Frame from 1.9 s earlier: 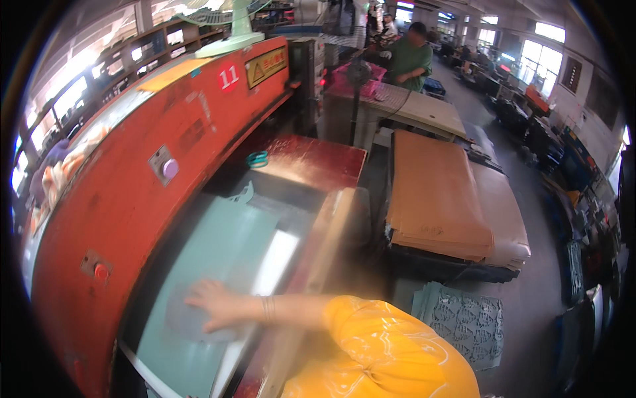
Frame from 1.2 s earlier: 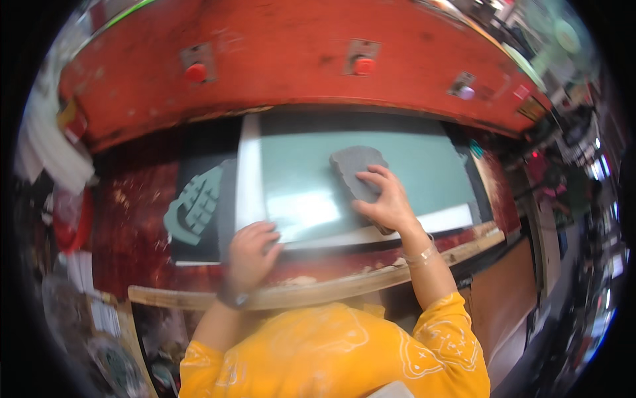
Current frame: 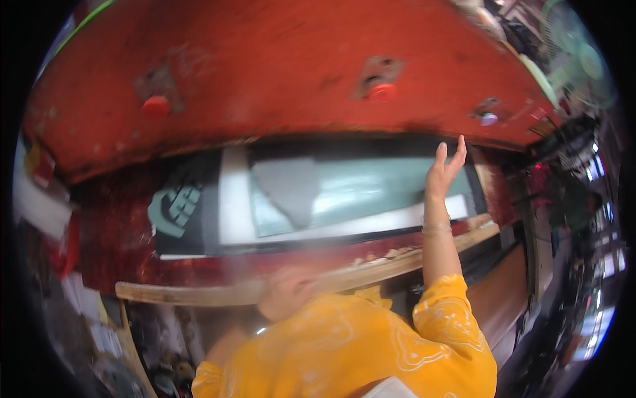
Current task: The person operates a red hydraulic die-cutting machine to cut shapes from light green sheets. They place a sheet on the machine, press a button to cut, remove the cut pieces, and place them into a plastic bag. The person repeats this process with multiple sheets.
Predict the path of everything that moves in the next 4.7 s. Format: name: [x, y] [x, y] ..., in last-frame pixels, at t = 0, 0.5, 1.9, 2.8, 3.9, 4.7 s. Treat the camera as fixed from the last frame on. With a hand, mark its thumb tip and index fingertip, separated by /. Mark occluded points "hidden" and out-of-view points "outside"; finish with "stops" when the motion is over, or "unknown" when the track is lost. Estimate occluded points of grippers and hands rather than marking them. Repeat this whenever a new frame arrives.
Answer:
grey metal cutting die: [288, 187] hidden [274, 196] [337, 182] hidden [335, 175]
large light green sheet stack: [353, 191] [353, 191] [353, 191] [344, 196] [350, 144] [350, 144]
red sliding press table with wooden handle: [308, 265] [301, 202] [306, 288] [306, 288] [335, 185] [338, 257]
left hand: [315, 287]/[315, 279] [281, 206]/[275, 208] [278, 246]/[236, 205] [288, 239]/[287, 213] [329, 200]/[326, 202] [320, 240]/[316, 219]
right hand: [441, 143]/[461, 136] [462, 120]/[471, 121] [268, 242]/[269, 201] [333, 220]/[332, 188] [374, 211]/[371, 194] [322, 198]/[332, 161]

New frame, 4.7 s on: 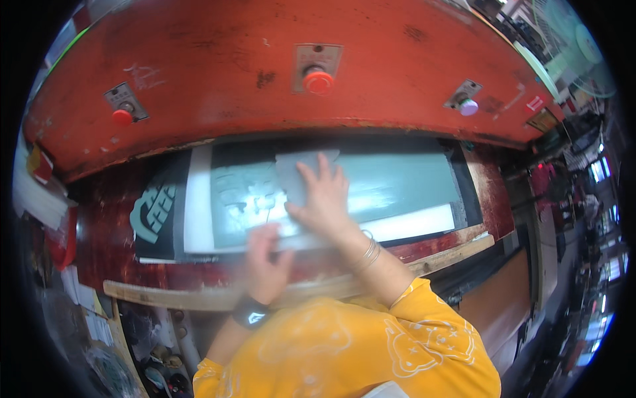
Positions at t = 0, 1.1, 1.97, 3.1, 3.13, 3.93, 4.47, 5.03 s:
grey metal cutting die: [306, 179] [360, 186] hidden [370, 212] [368, 211] [408, 241] [447, 225] [462, 235]
large light green sheet stack: [333, 194] [322, 202] [325, 225] [325, 225] [325, 225] [327, 248] [318, 245] [311, 242]
red sliding press table with wooden handle: [303, 267] [313, 287] [332, 270] [333, 291] [335, 294] [349, 336] stops
left hand: [286, 249]/[281, 227] [314, 245]/[290, 212] [351, 282]/[349, 276] [354, 303]/[349, 303] [356, 304]/[352, 301] [326, 308]/[326, 280] unknown
right hand: [291, 204]/[301, 165] [348, 221]/[353, 194] [467, 137]/[490, 135] [377, 226]/[385, 186] [370, 232]/[379, 191] [416, 269]/[410, 228] [459, 249]/[453, 216] [483, 252]/[466, 227]

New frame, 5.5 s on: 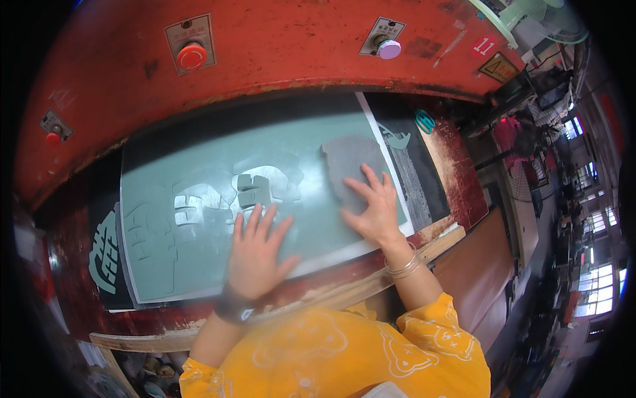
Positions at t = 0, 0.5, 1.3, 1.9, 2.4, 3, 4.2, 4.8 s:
grey metal cutting die: [355, 174] [352, 180] hidden hidden [370, 239] [431, 267] [446, 246] [446, 246]
large light green sheet stack: [258, 199] [249, 216] [249, 216] [249, 216] [249, 216] [292, 283] [322, 297] [317, 276]
red sliding press table with wooden handle: [288, 289] [288, 286] [292, 269] [294, 265] [290, 286] stops
green cut shoe pieces: hidden hidden hidden hidden hidden [378, 283] [373, 268] [393, 268]
left hand: [296, 258]/[288, 220] [291, 302]/[290, 288] [295, 304]/[292, 300] [297, 304]/[293, 299] [360, 325]/[350, 302] [390, 320]/[381, 295] [357, 270]/[379, 266] [391, 265]/[400, 250]
right hand: [347, 211]/[350, 180] [398, 170]/[407, 150] [380, 270]/[383, 257] [360, 287]/[359, 268] [364, 276]/[380, 240] [448, 285]/[435, 262] [412, 320]/[413, 312] [420, 284]/[417, 273]

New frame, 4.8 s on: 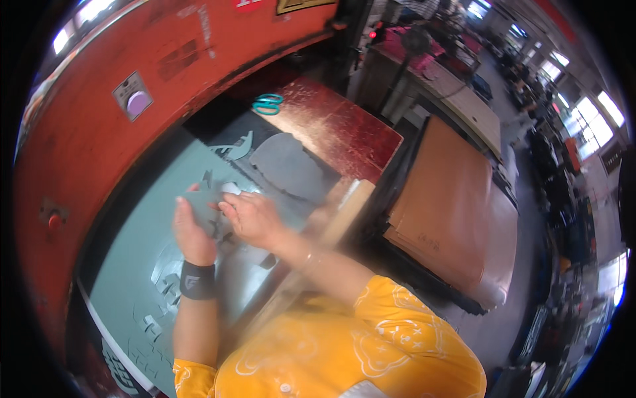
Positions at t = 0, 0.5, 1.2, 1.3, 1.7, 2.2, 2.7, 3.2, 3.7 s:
large light green sheet stack: [169, 254] [169, 254] [146, 249] [146, 248] [123, 265] [138, 255] [119, 278] [133, 276] [105, 284]
green cut shoe pieces: [209, 207] [43, 176] hidden hidden hidden hidden hidden hidden hidden
green cut shoe pieces: [174, 282] [174, 282] [166, 257] [166, 255] [147, 240] [106, 219] hidden hidden hidden
green cut shoe pieces: [155, 328] [155, 328] [155, 328] [155, 328] [155, 328] [155, 328] [128, 292] [134, 276] [104, 276]
left hand: [169, 198]/[187, 184] [26, 185]/[30, 170] [186, 290]/[182, 270] [142, 250]/[141, 238] [100, 238]/[123, 226] [62, 237]/[73, 219] [135, 317]/[135, 303] [96, 281]/[106, 273] [71, 286]/[78, 269]
right hand: [227, 204]/[225, 197] [231, 188]/[229, 172] [219, 282]/[217, 292] [215, 282]/[217, 295] [141, 269]/[151, 259] [170, 260]/[180, 261] [202, 334]/[202, 339] [187, 323]/[189, 323] [110, 305]/[105, 285]

